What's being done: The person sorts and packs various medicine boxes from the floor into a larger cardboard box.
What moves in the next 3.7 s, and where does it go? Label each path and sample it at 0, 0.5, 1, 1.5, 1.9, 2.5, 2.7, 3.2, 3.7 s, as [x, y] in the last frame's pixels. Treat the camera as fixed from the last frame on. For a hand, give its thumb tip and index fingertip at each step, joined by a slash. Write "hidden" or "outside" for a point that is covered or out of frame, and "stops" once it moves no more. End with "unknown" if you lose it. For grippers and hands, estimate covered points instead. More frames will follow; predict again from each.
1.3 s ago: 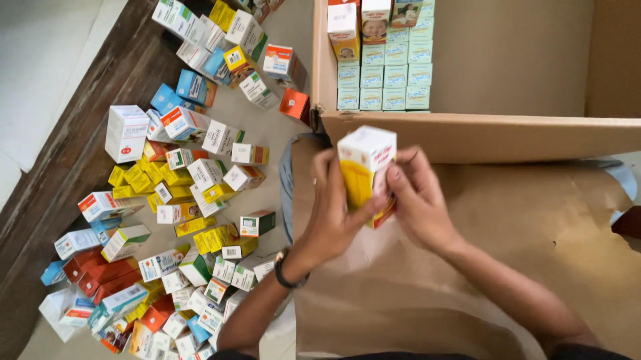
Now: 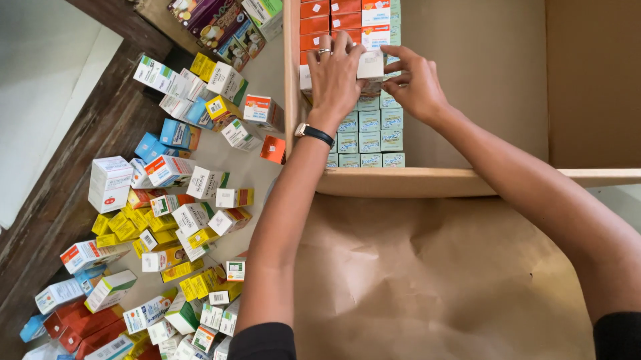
yellow and white medicine box: [370, 70] [341, 105] [326, 108] [323, 111] [322, 110] [312, 107] [305, 105] stops
white medicine box with baby face picture: [346, 71] [346, 71] [341, 68] [334, 72] [336, 70] [339, 133] [323, 140] [314, 147] [312, 146]
left hand: [360, 83]/[362, 54] [339, 113]/[336, 93] [300, 113]/[301, 94] [305, 101]/[303, 86] [306, 98]/[302, 80] [317, 135]/[317, 107] [317, 156]/[308, 131] [293, 140]/[300, 125] [293, 143]/[300, 120]
right hand: [387, 84]/[383, 48] [359, 119]/[356, 82] [361, 90]/[356, 71] [348, 79]/[338, 49] [345, 81]/[340, 49] [337, 153]/[335, 118] [321, 155]/[318, 123] [336, 151]/[337, 143] [315, 161]/[316, 158]

